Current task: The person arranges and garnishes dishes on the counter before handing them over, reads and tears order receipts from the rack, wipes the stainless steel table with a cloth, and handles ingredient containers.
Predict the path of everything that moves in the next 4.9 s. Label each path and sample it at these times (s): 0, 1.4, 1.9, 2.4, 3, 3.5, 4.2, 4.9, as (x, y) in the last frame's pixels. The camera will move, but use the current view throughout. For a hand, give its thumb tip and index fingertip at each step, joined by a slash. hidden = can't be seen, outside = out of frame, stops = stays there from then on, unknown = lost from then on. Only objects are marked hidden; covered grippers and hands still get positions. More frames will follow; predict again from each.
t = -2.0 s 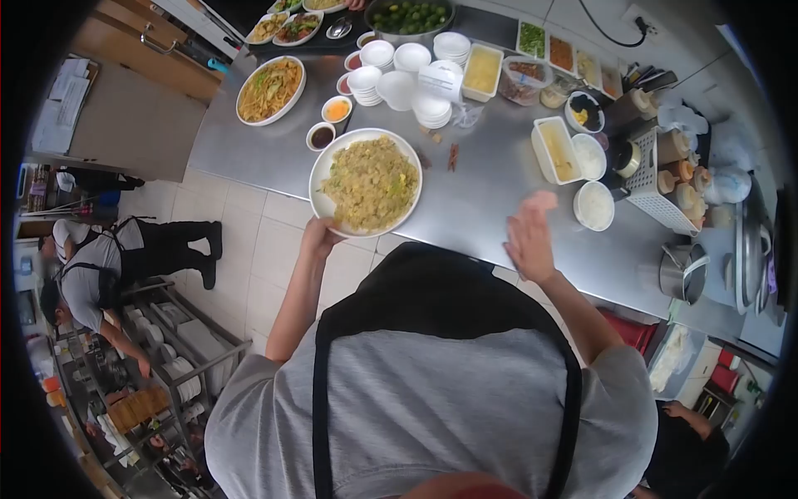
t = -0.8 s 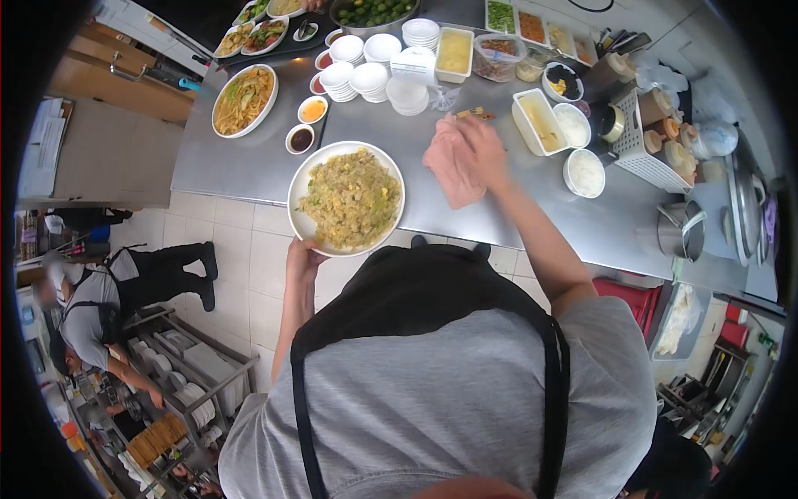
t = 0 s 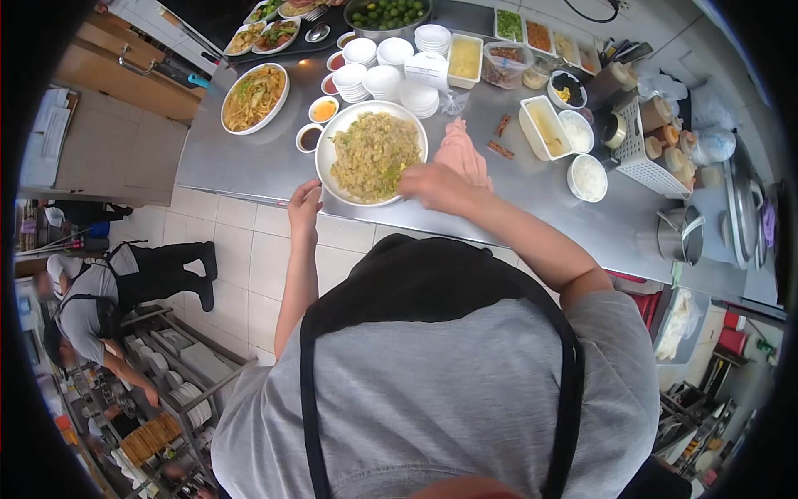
metal spoon: hidden (694, 238) (674, 194) (356, 147) (380, 130) (393, 122) (398, 129) (402, 162)
left hand: (317, 185)/(316, 179) (340, 194)/(332, 185) (324, 175)/(313, 160) (334, 124)/(348, 110) (335, 118)/(341, 109) (337, 110)/(341, 106) (346, 104)/(349, 101) (337, 105)/(338, 98)
right hand: (419, 192)/(406, 191) (706, 246)/(705, 247) (670, 207)/(668, 204) (404, 142)/(389, 136) (422, 131)/(406, 126) (428, 127)/(416, 120) (443, 150)/(428, 141) (446, 180)/(431, 169)

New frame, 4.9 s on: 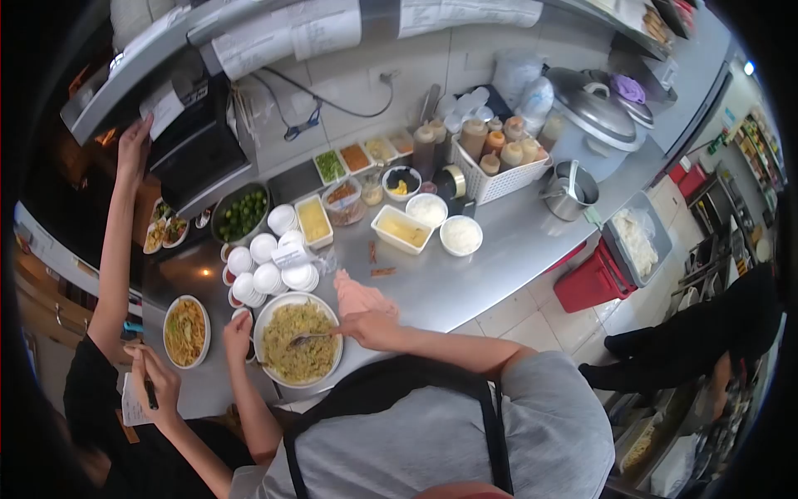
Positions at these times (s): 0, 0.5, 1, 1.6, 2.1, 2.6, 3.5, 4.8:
long order receipt: (163, 107) (163, 107) (163, 107) (163, 107) (163, 107) (254, 283) (340, 264) (585, 51)
left hand: (247, 316)/(245, 310) (260, 319)/(253, 313) (277, 328)/(267, 321) (293, 303)/(292, 296) (341, 290)/(331, 276) (318, 315)/(316, 307) (340, 285)/(318, 256) (344, 287)/(341, 277)
right hand: (349, 329)/(335, 329) (566, 193)/(562, 179) (595, 189)/(594, 190) (517, 157)/(511, 152) (305, 295)/(276, 280) (249, 263)/(232, 265) (352, 254)/(336, 225) (597, 52)/(592, 39)

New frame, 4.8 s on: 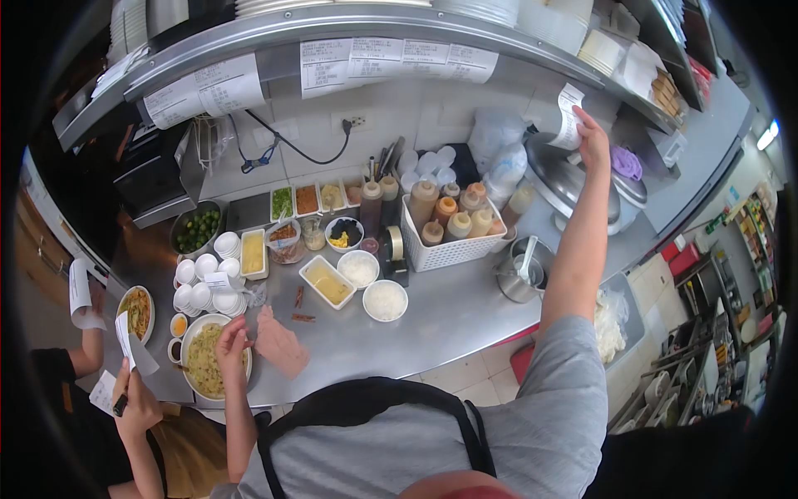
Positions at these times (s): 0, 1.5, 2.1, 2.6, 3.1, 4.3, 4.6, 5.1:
left hand: (242, 327)/(242, 317) (191, 348)/(186, 338) (177, 367)/(172, 359) (188, 365)/(183, 355) (198, 358)/(193, 349) (206, 352)/(203, 342) (202, 355)/(199, 346) (205, 346)/(202, 338)
right hand: (577, 119)/(575, 102) (182, 366)/(169, 358) (175, 426)/(167, 425) (183, 423)/(175, 421) (216, 357)/(206, 351) unknown

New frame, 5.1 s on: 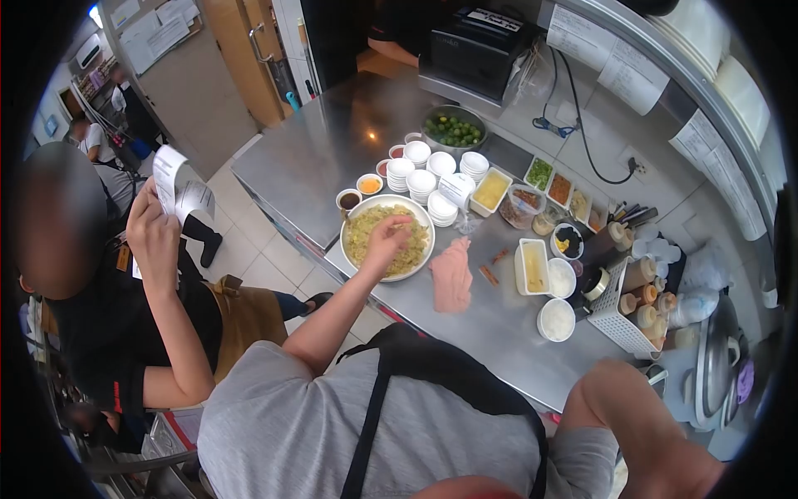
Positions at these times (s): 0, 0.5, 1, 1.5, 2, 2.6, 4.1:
curled order receipts: (178, 185) (178, 185) (178, 185) (348, 229) (380, 231) (552, 307) (667, 324)
left hand: (409, 228)/(411, 218) (414, 227)/(416, 216) (365, 214)/(369, 208) (343, 208)/(349, 198) (350, 202)/(359, 193) (515, 266)/(525, 263) (629, 294)/(634, 282)

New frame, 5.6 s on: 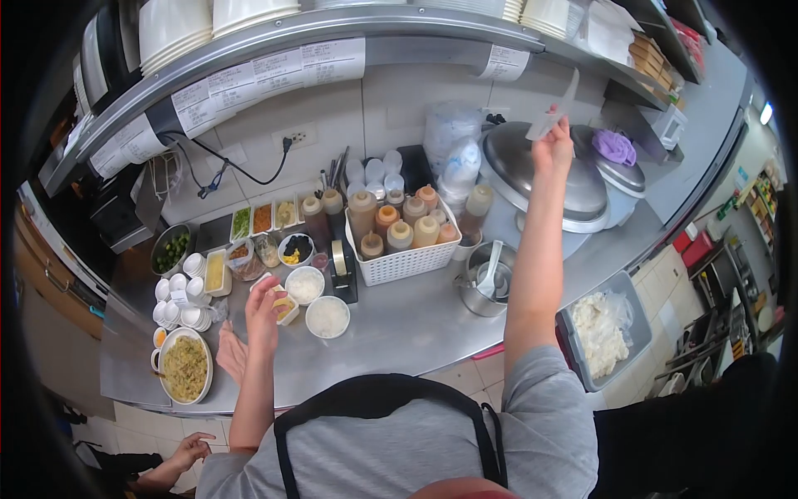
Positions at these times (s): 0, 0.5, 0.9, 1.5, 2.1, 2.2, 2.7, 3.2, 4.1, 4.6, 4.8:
pink cloth: (231, 353) (231, 353) (231, 353) (231, 353) (231, 353) (231, 353) (231, 353) (222, 349) (409, 323) (414, 301) (414, 298)
curled order receipts: (555, 107) (505, 91) (508, 76) (507, 75) (464, 68) (464, 68) hidden hidden hidden hidden hidden
left hand: (272, 288)/(273, 275) (274, 289)/(277, 279) (274, 292)/(278, 283) (270, 299)/(273, 290) (272, 315)/(276, 308) (272, 321)/(276, 315) (182, 461)/(189, 447) (119, 412)/(128, 415) (225, 244)/(225, 244) (235, 230)/(233, 231) (229, 225)/(230, 225)
right hand: (550, 115)/(561, 101) (518, 98)/(514, 86) (522, 73)/(518, 60) (522, 71)/(522, 54) (398, 163)/(399, 143) (347, 223)/(344, 209) (248, 372)/(240, 365) (215, 364)/(212, 351) (399, 320)/(402, 302) (404, 298)/(411, 281) (405, 296)/(413, 279)

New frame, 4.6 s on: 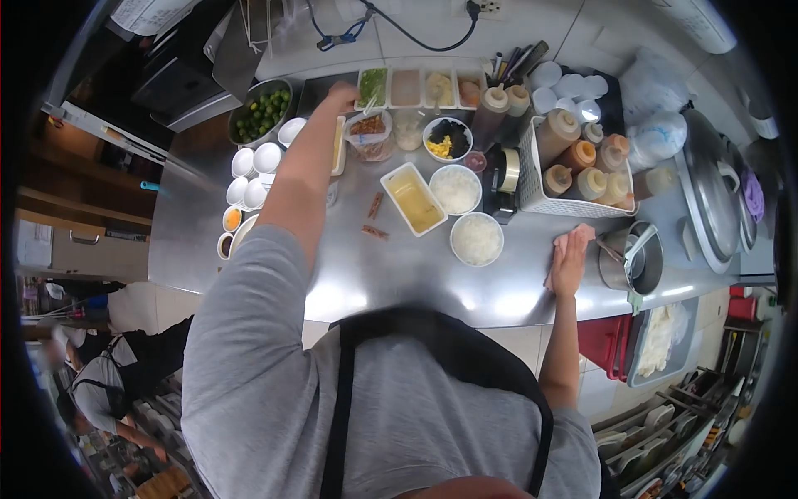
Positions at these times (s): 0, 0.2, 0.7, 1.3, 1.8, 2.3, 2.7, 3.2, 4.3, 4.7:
white tub of chopped green onions: (372, 87) (366, 84) (326, 174) (344, 264) stops
clear plastic lid: hidden hidden (329, 167) (338, 252) (338, 252) (332, 251) (333, 240) (328, 235) (357, 176) (364, 164)
small metal tongs: hidden hidden (324, 202) (347, 265) (341, 271) (348, 273) (349, 270) (375, 262) (414, 210) (445, 248)
white tub of yellow garnish: (414, 198) (414, 198) (414, 198) (414, 198) (414, 198) (414, 198) (414, 198) (414, 198) (409, 202) (440, 235)
left hand: (358, 94)/(354, 95) (355, 88)/(355, 88) (312, 182)/(309, 183) (335, 279)/(336, 277) (325, 265)/(326, 261) (328, 271)/(353, 257) (323, 253)/(339, 238) (330, 258)/(345, 252) (361, 208)/(364, 202) (376, 224)/(377, 214)
right hand: (559, 246)/(573, 230) (560, 242)/(573, 228) (557, 241)/(563, 232) (365, 283)/(356, 272) (371, 289)/(358, 282) (375, 291)/(359, 281) (383, 287)/(373, 278) (386, 267)/(386, 255) (428, 186)/(428, 183) (454, 227)/(457, 212)

